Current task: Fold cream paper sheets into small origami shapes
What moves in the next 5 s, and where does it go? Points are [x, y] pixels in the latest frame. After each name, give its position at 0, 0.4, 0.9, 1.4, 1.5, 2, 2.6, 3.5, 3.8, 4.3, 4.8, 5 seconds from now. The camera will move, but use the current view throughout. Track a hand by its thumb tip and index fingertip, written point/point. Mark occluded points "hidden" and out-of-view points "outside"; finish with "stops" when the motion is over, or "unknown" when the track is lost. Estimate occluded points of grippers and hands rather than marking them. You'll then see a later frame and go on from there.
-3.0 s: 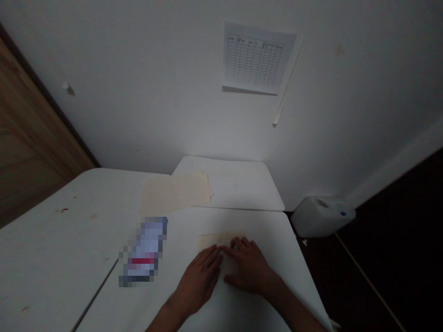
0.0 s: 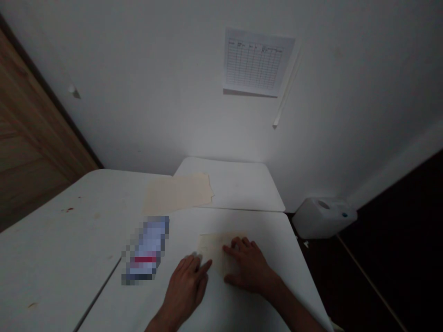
left hand: [202, 274]/[213, 262] [194, 263]/[200, 252] [194, 261]/[198, 250] [210, 286]/[225, 272] [210, 285]/[224, 271] [192, 261]/[196, 249] [218, 269]/[224, 263] [216, 275]/[220, 265] [213, 284]/[219, 270] [215, 274]/[220, 270] [213, 258]/[216, 243] [213, 255]/[214, 247]
right hand: [227, 285]/[223, 249] [228, 285]/[224, 249] [227, 285]/[224, 249] [227, 282]/[224, 249] [227, 283]/[224, 249] [228, 284]/[224, 249] [230, 280]/[227, 247] [246, 290]/[239, 277] [247, 288]/[239, 277] [233, 272]/[231, 273] [230, 273]/[226, 276] [230, 274]/[225, 279]

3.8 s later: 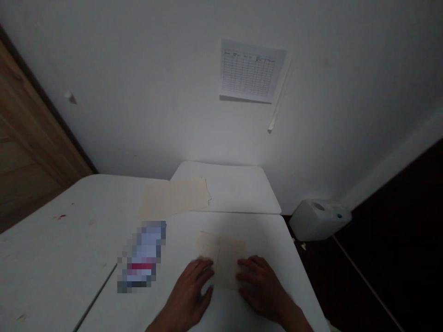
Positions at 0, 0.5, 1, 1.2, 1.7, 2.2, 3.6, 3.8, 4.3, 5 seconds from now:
folded cream paper sheet: [222, 261] [219, 260] [218, 257] [218, 257] [218, 257] [218, 257] [216, 255] [216, 255] [215, 257] [213, 258]
left hand: [210, 288]/[216, 273] [213, 278]/[218, 273] [210, 262]/[213, 247] [210, 259]/[211, 251] [210, 257]/[210, 258] [210, 257]/[210, 258] [212, 258]/[214, 255] [212, 258]/[215, 255] [209, 262]/[216, 257] [204, 269]/[211, 266]
right hand: [245, 291]/[237, 280] [231, 276]/[229, 277] [228, 276]/[224, 280] [227, 277]/[223, 283] [224, 283]/[221, 280] [222, 283]/[221, 280] [222, 285]/[214, 266] [221, 285]/[213, 264] [222, 286]/[213, 256] [221, 285]/[214, 254]

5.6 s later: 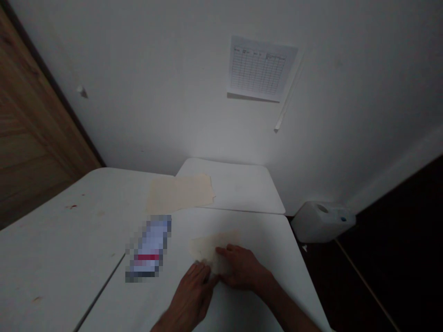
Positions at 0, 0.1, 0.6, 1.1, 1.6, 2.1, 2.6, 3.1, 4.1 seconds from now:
left hand: [209, 287]/[222, 278] [209, 287]/[222, 278] [198, 277]/[207, 266] [187, 267]/[194, 256] [188, 268]/[194, 259] [213, 269]/[218, 263] [215, 276]/[219, 261] [221, 281]/[224, 268] [229, 284]/[225, 267]
right hand: [221, 282]/[217, 249] [220, 282]/[217, 249] [224, 282]/[217, 250] [225, 281]/[218, 249] [225, 282]/[217, 249] [225, 281]/[218, 250] [244, 256]/[243, 240] [242, 256]/[244, 241] [240, 259]/[244, 242]

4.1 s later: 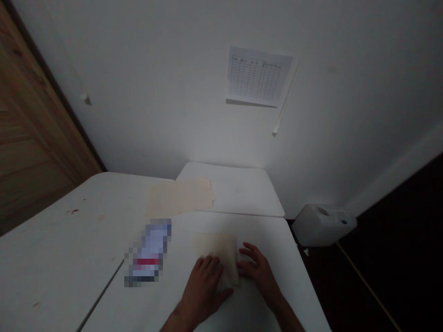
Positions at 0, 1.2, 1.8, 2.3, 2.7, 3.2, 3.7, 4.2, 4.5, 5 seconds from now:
left hand: [229, 289]/[224, 271] [226, 284]/[224, 270] [220, 282]/[223, 276] [210, 276]/[221, 271] [208, 273]/[217, 265] [210, 277]/[217, 265] [216, 276]/[218, 263] [210, 270]/[217, 265] [210, 272]/[216, 267] [212, 273]/[215, 277]
right hand: [240, 262]/[244, 245] [239, 269]/[239, 253] [246, 272]/[232, 264] [238, 278]/[231, 278] [240, 274]/[234, 280] [232, 267]/[229, 267] [236, 267]/[232, 267] [228, 259]/[225, 253] [225, 254]/[220, 244] [223, 254]/[220, 243]

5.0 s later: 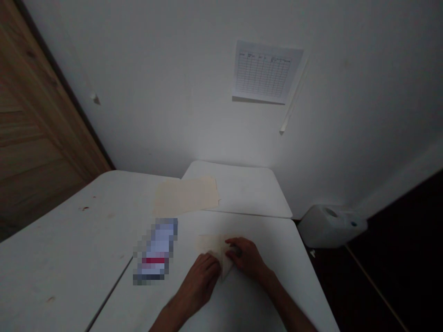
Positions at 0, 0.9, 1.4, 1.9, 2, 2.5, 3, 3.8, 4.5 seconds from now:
left hand: [219, 273]/[222, 278] [221, 276]/[226, 273] [221, 277]/[227, 268] [221, 276]/[227, 267] [221, 276]/[228, 267] [221, 276]/[226, 268] [222, 275]/[225, 267] [221, 275]/[226, 267] [221, 276]/[228, 263]
right hand: [230, 254]/[226, 243] [230, 249]/[226, 239] [229, 248]/[225, 238] [229, 249]/[225, 238] [229, 248]/[225, 238] [231, 248]/[228, 243] [236, 285]/[225, 275] [246, 251]/[243, 252] [232, 267]/[223, 254]

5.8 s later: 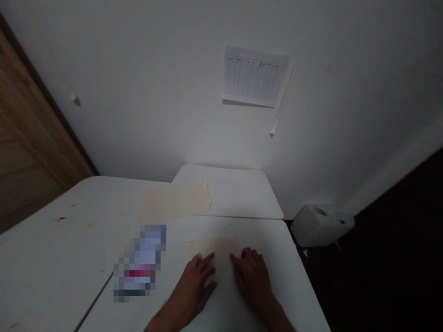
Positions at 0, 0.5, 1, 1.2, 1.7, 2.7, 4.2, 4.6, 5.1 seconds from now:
left hand: [212, 283]/[217, 273] [205, 272]/[218, 270] [206, 259]/[213, 239] [207, 260]/[214, 239] [207, 259]/[212, 249] [202, 260]/[210, 258] [199, 264]/[211, 259] [184, 266]/[202, 259] [186, 261]/[198, 256]
right hand: [239, 267]/[231, 256] [228, 253]/[226, 244] [224, 257]/[220, 237] [225, 256]/[222, 239] [226, 256]/[226, 252] [232, 259]/[226, 257] [226, 259]/[221, 257] stops

